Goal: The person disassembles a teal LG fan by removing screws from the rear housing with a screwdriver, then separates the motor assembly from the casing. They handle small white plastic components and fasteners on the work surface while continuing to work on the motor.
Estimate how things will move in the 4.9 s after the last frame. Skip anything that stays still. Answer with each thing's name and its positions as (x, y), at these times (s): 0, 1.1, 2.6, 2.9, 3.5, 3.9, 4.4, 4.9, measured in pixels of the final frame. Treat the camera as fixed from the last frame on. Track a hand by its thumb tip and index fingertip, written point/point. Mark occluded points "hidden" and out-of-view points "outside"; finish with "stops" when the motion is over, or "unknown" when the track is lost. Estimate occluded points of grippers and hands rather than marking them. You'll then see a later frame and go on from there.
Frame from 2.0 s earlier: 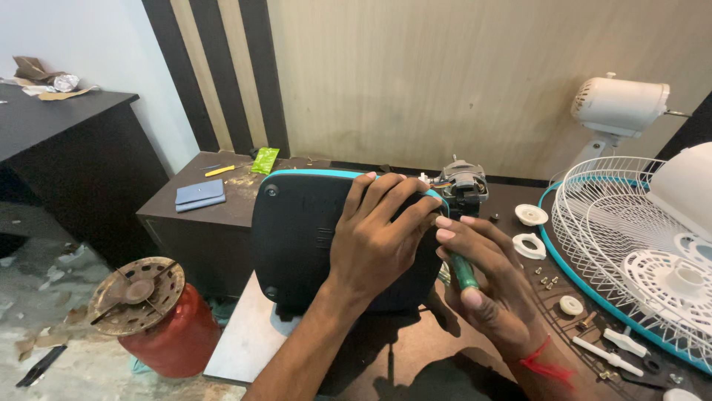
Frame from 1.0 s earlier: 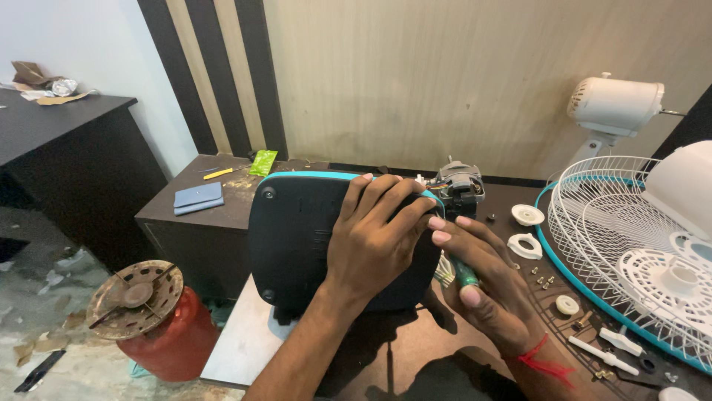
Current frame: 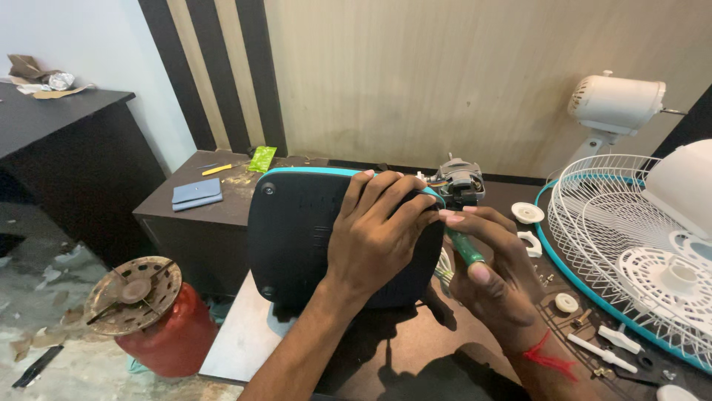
green-handled screwdriver: (462, 244) (575, 201) (483, 224) (483, 221) (522, 210) (501, 221) (491, 228) (485, 224)
small black rubber foot with screw: (495, 216) (495, 216) hidden hidden (481, 221) (464, 245) (455, 249) (452, 248)
left hand: (439, 215)/(429, 198) (437, 217)/(428, 201) (408, 217)/(403, 212) (407, 217)/(403, 213) (428, 234)/(427, 225) (464, 264)/(455, 245) (459, 261)/(454, 239) (456, 255)/(447, 238)
right hand: (438, 253)/(469, 256) (563, 201)/(627, 187) (497, 230)/(486, 215) (501, 227)/(489, 214) (492, 226)/(501, 213) (476, 244)/(485, 230) (462, 241)/(480, 224) (460, 236)/(475, 210)

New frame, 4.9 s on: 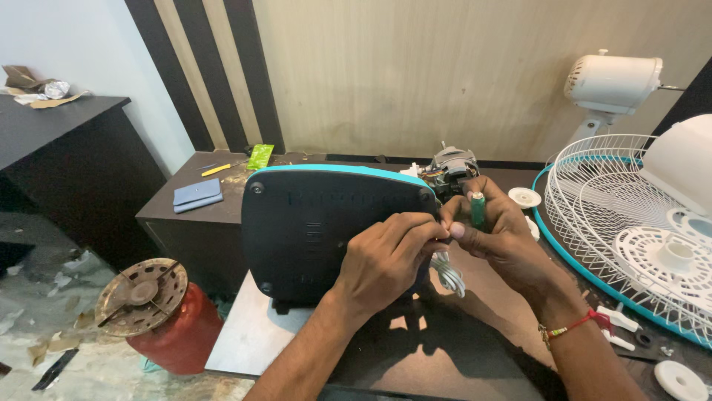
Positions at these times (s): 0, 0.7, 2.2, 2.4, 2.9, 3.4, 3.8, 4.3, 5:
black fan base with teal rim: (338, 235) (341, 235) (345, 241) (344, 239) (346, 238) (374, 234) (353, 232) stops
green-handled screwdriver: (477, 212) (543, 216) (491, 294) (488, 295) (486, 288) (492, 276) (519, 281) (507, 288) (522, 283)
small black rubber foot with screw: (444, 237) (434, 254) (435, 263) (437, 264) (439, 263) (444, 258) (464, 263) (448, 262) (450, 257)
left hand: (448, 244)/(438, 227) (436, 255)/(426, 244) (428, 261)/(427, 251) (431, 263)/(434, 251) (287, 214)/(231, 205) (316, 220)/(316, 227) (287, 235)/(292, 235) (283, 241)/(293, 235) (282, 241)/(294, 237)
right hand: (453, 225)/(467, 198) (515, 189)/(506, 229) (435, 275)/(471, 276) (435, 274)/(471, 276) (441, 272)/(470, 279) (446, 264)/(472, 264) (467, 271)/(496, 269) (455, 271)/(483, 276) (460, 265)/(488, 269)

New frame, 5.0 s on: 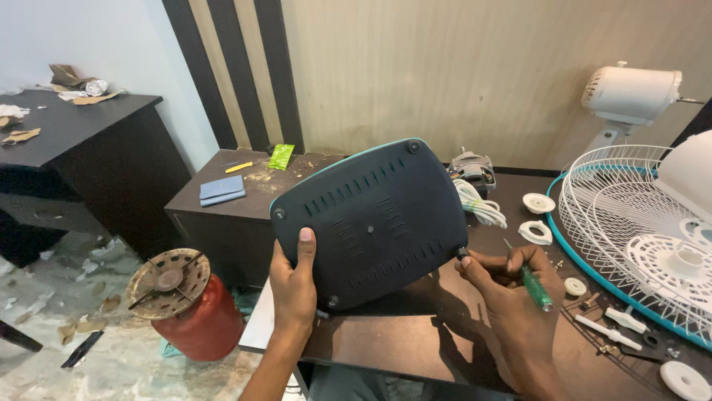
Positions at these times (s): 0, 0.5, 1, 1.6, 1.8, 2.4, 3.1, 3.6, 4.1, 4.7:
black fan base with teal rim: (369, 226) (376, 231) (374, 230) (377, 234) (381, 235) (376, 233) (372, 227) (384, 237) (380, 242) (376, 246)
green-handled screwdriver: (530, 278) (500, 284) (504, 286) (517, 288) (525, 278) (525, 269) (524, 254) (544, 254) (529, 249) (516, 199)
small black rubber foot with screw: (462, 253) (468, 263) (466, 261) (465, 265) (466, 263) (463, 257) (459, 242) (490, 230) (473, 218) (446, 176)
left hand: (305, 232)/(314, 230) (312, 234)/(318, 235) (310, 234)/(319, 239) (314, 235)/(320, 239) (317, 236)/(322, 243) (310, 235)/(319, 233) (323, 238)/(267, 218) (489, 238)/(486, 164) (468, 232)/(412, 176) (439, 196)/(403, 126)
right hand: (471, 261)/(497, 265) (471, 275)/(479, 261) (468, 273)/(474, 265) (473, 271)/(498, 275) (474, 268)/(501, 267) (474, 265)/(497, 257) (468, 247)/(500, 241) (495, 235)/(524, 236) (474, 227)/(509, 235) (457, 179)/(490, 182)

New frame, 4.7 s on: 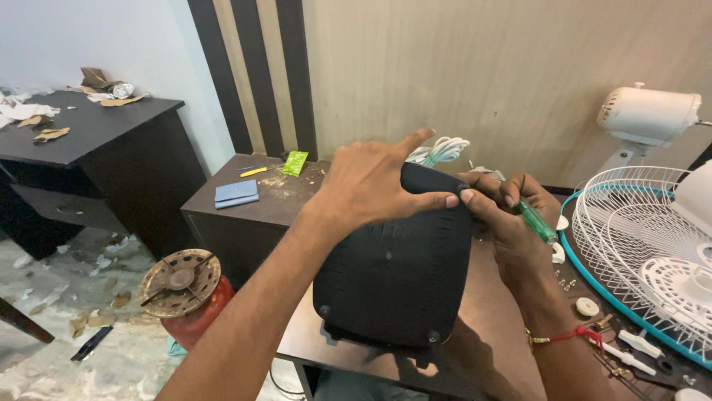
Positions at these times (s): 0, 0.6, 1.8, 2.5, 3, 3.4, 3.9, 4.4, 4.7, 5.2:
green-handled screwdriver: (531, 215) (519, 216) (549, 225) (510, 242) (514, 228) (506, 228) (503, 212) (504, 220) (489, 208) (486, 211)
left hand: (454, 209)/(420, 138) (449, 207)/(418, 152) (448, 198)/(415, 156) (451, 201)/(417, 157) stops
right hand: (472, 192)/(505, 198) (466, 188)/(499, 200) (501, 194)/(522, 194) (472, 212)/(477, 192) (474, 207)/(518, 210) (468, 207)/(513, 209) (470, 197)/(535, 195) (471, 199)/(526, 213) (467, 202)/(519, 189) (469, 212)/(485, 192)

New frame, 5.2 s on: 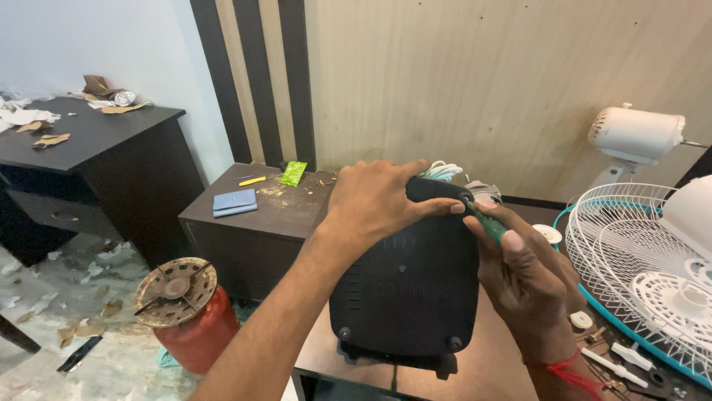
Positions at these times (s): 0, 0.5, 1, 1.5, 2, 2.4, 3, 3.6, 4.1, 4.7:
green-handled screwdriver: (491, 226) (508, 215) (504, 220) (504, 217) (504, 216) (500, 219) (497, 216) (493, 221) (498, 215) (504, 213)
right hand: (474, 227)/(490, 208) (491, 219)/(511, 196) (488, 222)/(506, 199) (485, 221)/(520, 206) (485, 222)/(538, 215) (480, 228)/(516, 213) (480, 220)/(519, 210) (483, 235)/(508, 219) (481, 220)/(523, 217) (498, 216)/(535, 211)

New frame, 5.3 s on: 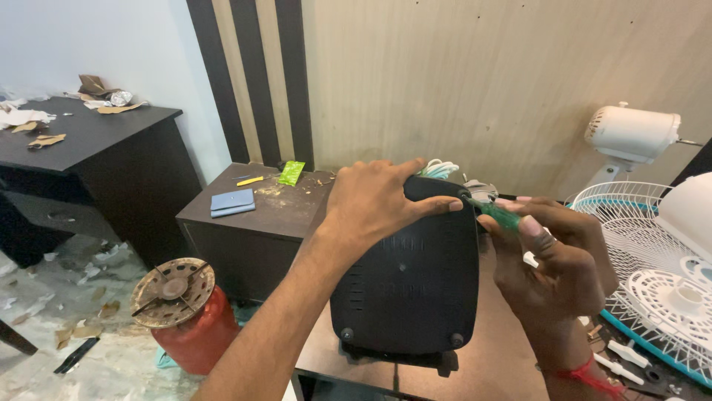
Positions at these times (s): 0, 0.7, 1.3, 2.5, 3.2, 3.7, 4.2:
green-handled screwdriver: (500, 215) (504, 205) (507, 207) (507, 200) (512, 204) (500, 207) (498, 201)
right hand: (487, 217)/(529, 217) (497, 209)/(537, 214) (498, 210)/(541, 211) (495, 213)/(543, 206) (495, 209)/(545, 206) (489, 212)/(528, 210) (488, 206)/(525, 203)

